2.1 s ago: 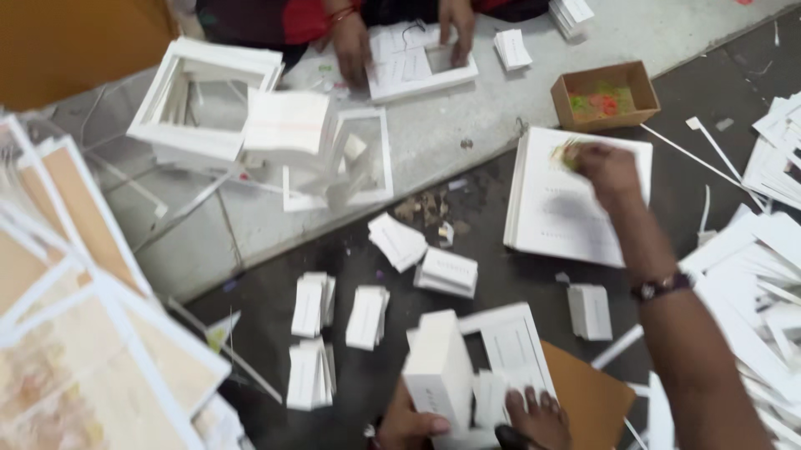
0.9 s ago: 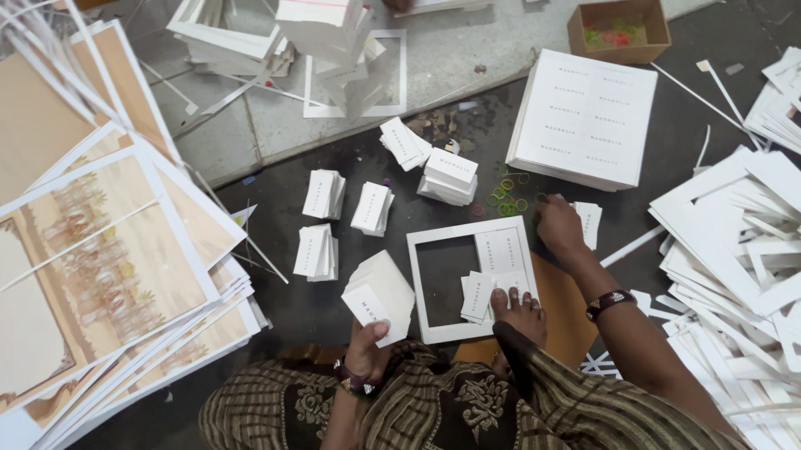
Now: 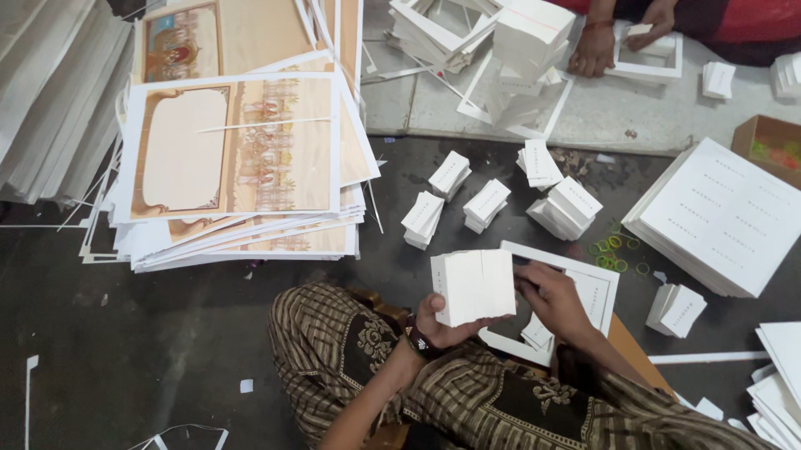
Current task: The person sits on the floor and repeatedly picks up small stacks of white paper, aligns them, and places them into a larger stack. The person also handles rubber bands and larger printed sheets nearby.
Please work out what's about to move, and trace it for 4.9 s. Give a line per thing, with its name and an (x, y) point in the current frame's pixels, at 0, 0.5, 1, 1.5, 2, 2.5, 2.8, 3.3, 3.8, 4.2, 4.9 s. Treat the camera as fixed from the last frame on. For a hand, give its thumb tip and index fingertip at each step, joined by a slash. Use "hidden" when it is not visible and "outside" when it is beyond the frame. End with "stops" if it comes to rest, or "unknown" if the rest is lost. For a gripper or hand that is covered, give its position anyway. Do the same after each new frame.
stack of white cards: (473, 286) (506, 296) (483, 274) (473, 270) (461, 272) (449, 279) (457, 272) (558, 13) outside (527, 16) (527, 16)
green rubber band: hidden (520, 263) (514, 282) (477, 269) hidden hidden hidden hidden hidden hidden hidden
left hand: (441, 305)/(489, 276) (496, 338)/(498, 263) (489, 314)/(470, 253) (475, 305)/(472, 250) (472, 304)/(453, 246) (468, 306)/(448, 255) (472, 308)/(452, 253) (536, 84)/(494, 3) (549, 33)/outside (413, 186)/(387, 175) (437, 202)/(439, 223)
right hand: (520, 288)/(510, 271) (549, 282)/(532, 283) (524, 327)/(493, 314) (505, 275)/(495, 262) (454, 299)/(466, 247) (436, 309)/(454, 260) (450, 294)/(458, 251) (533, 302)/(531, 291) (524, 322)/(520, 316) (527, 302)/(521, 298) (432, 216)/(424, 228)

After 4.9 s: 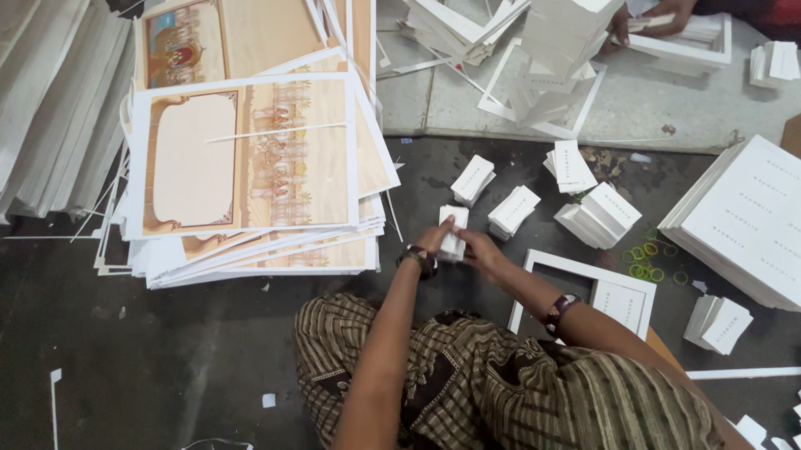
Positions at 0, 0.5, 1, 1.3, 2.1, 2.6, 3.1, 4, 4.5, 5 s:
stack of white cards: (452, 233) (460, 271) (470, 281) (474, 283) (486, 278) (487, 276) (488, 276) (485, 281) (484, 286) (477, 279)
thin bunch of white cards: hidden hidden hidden hidden (571, 162) (570, 162) (548, 195) (476, 244) (475, 260) hidden
left hand: (459, 208)/(460, 228) (446, 268)/(461, 260) (462, 266)/(455, 245) (471, 273)/(457, 245) (475, 266)/(471, 247) (478, 264)/(473, 244) (481, 259)/(477, 238) (479, 260)/(475, 242) (473, 262)/(471, 236) (470, 265)/(469, 239)
right hand: (453, 222)/(444, 234) (456, 289)/(479, 252) (477, 311)/(470, 253) (469, 309)/(473, 255) (504, 205)/(538, 185) (507, 200)/(552, 173) (542, 171)/(548, 170) (491, 249)/(477, 222) (477, 252)/(464, 236) (480, 303)/(476, 248)

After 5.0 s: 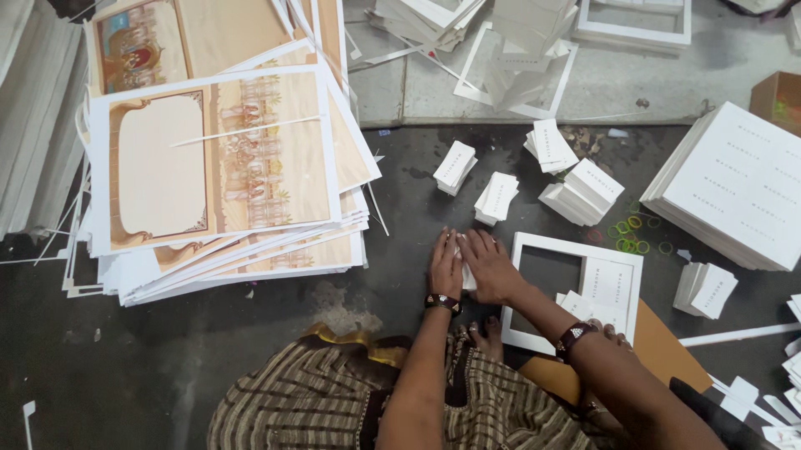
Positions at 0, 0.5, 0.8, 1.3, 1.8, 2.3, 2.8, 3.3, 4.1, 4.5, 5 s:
stack of white cards: (466, 265) (437, 249) (443, 246) (437, 248) (430, 249) (476, 207) (506, 208) (502, 143) (437, 213) (479, 248) (413, 194)
red rubber band: hidden hidden hidden hidden hidden hidden hidden hidden hidden (492, 177) (451, 204)
left hand: (458, 252)/(454, 227) (429, 234)/(421, 213) (429, 234)/(423, 213) (414, 234)/(419, 218) (393, 223)/(384, 204) (483, 232)/(481, 198) (506, 233)/(505, 201) (493, 189)/(500, 145) (404, 249)/(448, 192) (463, 297)/(461, 209) (421, 225)/(416, 170)
right hand: (471, 290)/(462, 235) (439, 276)/(428, 223) (454, 247)/(461, 203) (442, 258)/(443, 214) (445, 276)/(427, 219) (474, 220)/(481, 170) (577, 227)/(572, 225) (594, 214)/(599, 218) (490, 191)/(484, 180) (527, 152)/(511, 165) (476, 205)/(468, 198)

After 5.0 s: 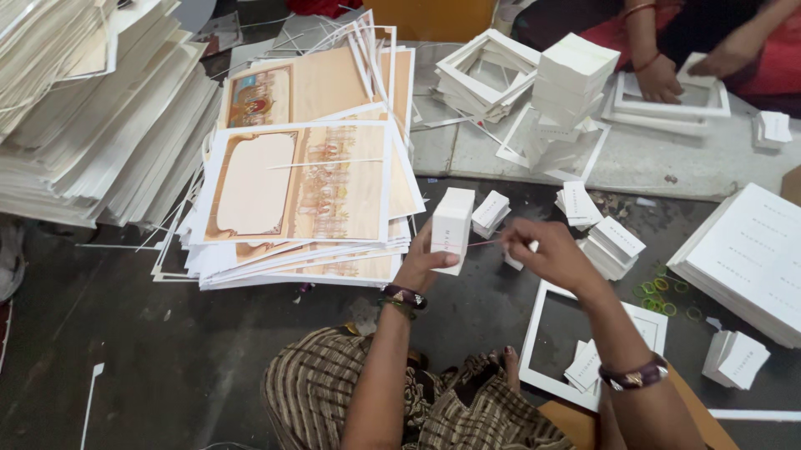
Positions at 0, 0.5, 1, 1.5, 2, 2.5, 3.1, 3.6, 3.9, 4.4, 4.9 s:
stack of white cards: (452, 230) (532, 235) (627, 189) stops
stack of white cards: (612, 247) (612, 247) (612, 247) (612, 247) (601, 255) (589, 269) (584, 270) (571, 274) (570, 269) (475, 264) (459, 281)
red rubber band: (483, 243) (532, 234) (585, 211) (635, 189) stops
left hand: (456, 258)/(456, 214) (504, 283)/(475, 242) (534, 323)/(527, 300) (525, 320)/(519, 296) (520, 318)/(516, 300) (520, 310)/(514, 297) (515, 293)/(510, 280) (510, 296)/(505, 283) (517, 287)/(513, 274) (433, 233)/(437, 230) (455, 264)/(447, 249)
right hand: (505, 247)/(499, 241) (522, 242)/(545, 203) (601, 203)/(659, 164) (621, 210)/(630, 208) (589, 255)/(589, 267) (566, 287)/(567, 263) (561, 291)/(574, 251) (556, 305)/(576, 251) (556, 297)/(578, 245) (489, 307)/(485, 238) (474, 316)/(463, 260)

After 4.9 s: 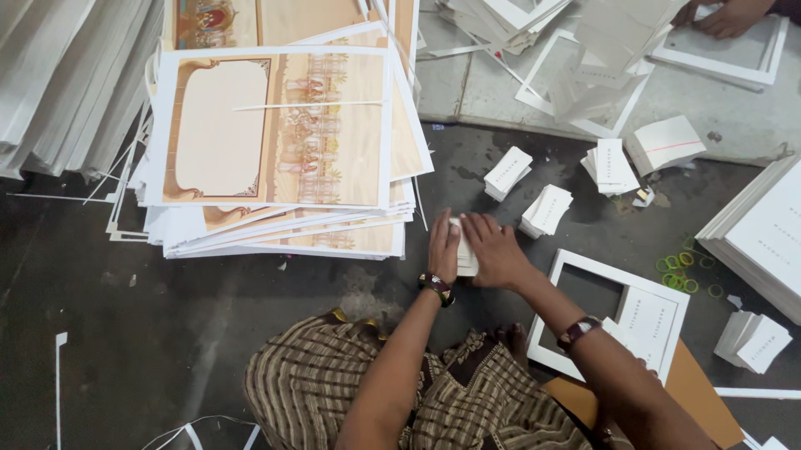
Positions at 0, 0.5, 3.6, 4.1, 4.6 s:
stack of white cards: (464, 247) (463, 254) hidden (461, 186) (454, 199)

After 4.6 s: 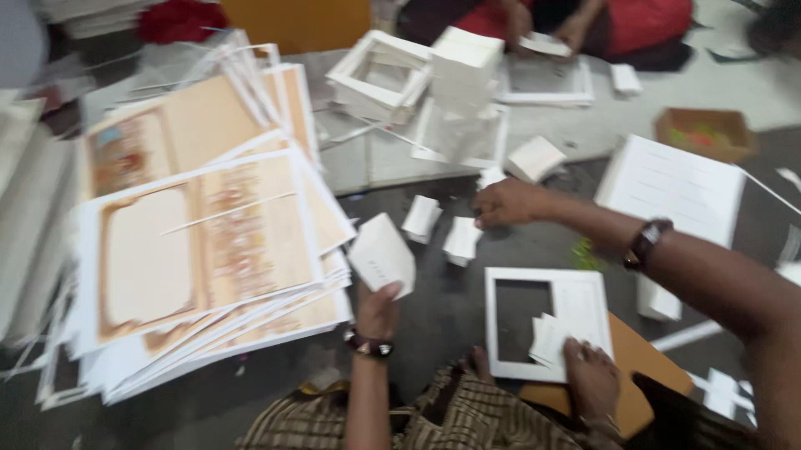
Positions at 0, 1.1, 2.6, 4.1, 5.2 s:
stack of white cards: (382, 255) (414, 267) (454, 273) (532, 153) (539, 151)
yellow-green rubber band: hidden (508, 217) (458, 218) hidden hidden
left hand: (394, 286)/(384, 252) (410, 295)/(422, 262) (456, 320)/(436, 243) (485, 315)/(475, 287) (510, 365)/(497, 340)
right hand: (479, 227)/(476, 213) (504, 205)/(503, 210) (481, 219)/(463, 225) (511, 171)/(551, 122) (559, 358)/(551, 331)

